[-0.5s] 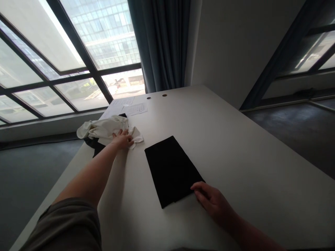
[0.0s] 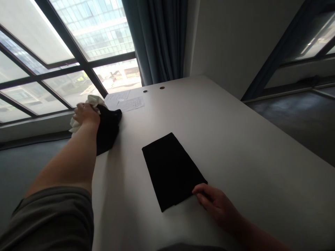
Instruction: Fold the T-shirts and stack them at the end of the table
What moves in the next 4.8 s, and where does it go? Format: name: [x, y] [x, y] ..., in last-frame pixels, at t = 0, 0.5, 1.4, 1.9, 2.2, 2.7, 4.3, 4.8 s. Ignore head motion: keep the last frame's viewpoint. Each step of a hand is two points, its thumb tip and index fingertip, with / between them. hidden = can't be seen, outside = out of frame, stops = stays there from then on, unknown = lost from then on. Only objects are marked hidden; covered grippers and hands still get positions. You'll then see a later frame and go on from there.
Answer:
white T-shirt: [90, 107] [99, 126] stops
black T-shirt with pink print: [172, 170] [172, 169] [194, 165] [181, 172] [179, 166] [189, 157] [176, 186] [131, 146]
left hand: [97, 109]/[91, 107] [129, 146]/[126, 138] [168, 153]/[177, 147] [154, 164]/[152, 157] [136, 155]/[135, 152] [179, 176]/[176, 163] [157, 175]/[164, 158] unknown
right hand: [197, 195]/[193, 197] [202, 190]/[197, 176] [205, 171]/[198, 167] [197, 187]/[192, 173] [240, 163]/[233, 155] [216, 168]/[205, 153] [208, 207]/[200, 188] [212, 206]/[203, 196]

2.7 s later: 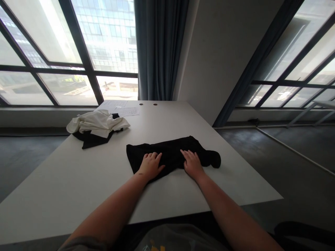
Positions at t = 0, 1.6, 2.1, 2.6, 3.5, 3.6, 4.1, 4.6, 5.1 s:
black T-shirt with pink print: [171, 155] [159, 174] [125, 142] [104, 122] [97, 127] stops
left hand: [163, 163]/[162, 154] [150, 155]/[156, 144] unknown
right hand: [188, 160]/[182, 150] [179, 174]/[176, 163] [182, 179]/[177, 173] [182, 178]/[178, 177] [163, 140]/[165, 134] [163, 139]/[165, 133] [166, 140]/[168, 135] [170, 149]/[172, 141] [171, 153]/[172, 145]

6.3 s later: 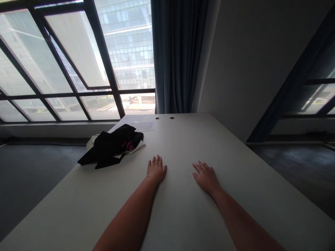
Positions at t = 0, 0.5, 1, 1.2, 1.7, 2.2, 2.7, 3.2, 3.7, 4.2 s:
left hand: [166, 166]/[162, 158] [162, 171]/[160, 162] [166, 169]/[163, 160] [164, 164]/[158, 156] [174, 171]/[174, 162] [157, 175]/[153, 165] [158, 174]/[154, 165] [158, 174]/[154, 165] [159, 174]/[154, 165] [166, 179]/[165, 168]
right hand: [194, 173]/[193, 165] [183, 181]/[181, 169] [183, 181]/[182, 169] [184, 180]/[182, 169] [184, 180]/[182, 169] [188, 178]/[185, 168] stops

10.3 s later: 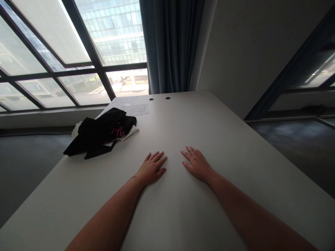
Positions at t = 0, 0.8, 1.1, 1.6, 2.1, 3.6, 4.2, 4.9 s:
left hand: [165, 170]/[167, 158] [158, 157]/[156, 147] [157, 150]/[154, 142] [162, 152]/[162, 144] [160, 165]/[161, 153] [160, 158]/[162, 153] [157, 157]/[161, 152] [157, 158]/[161, 152]

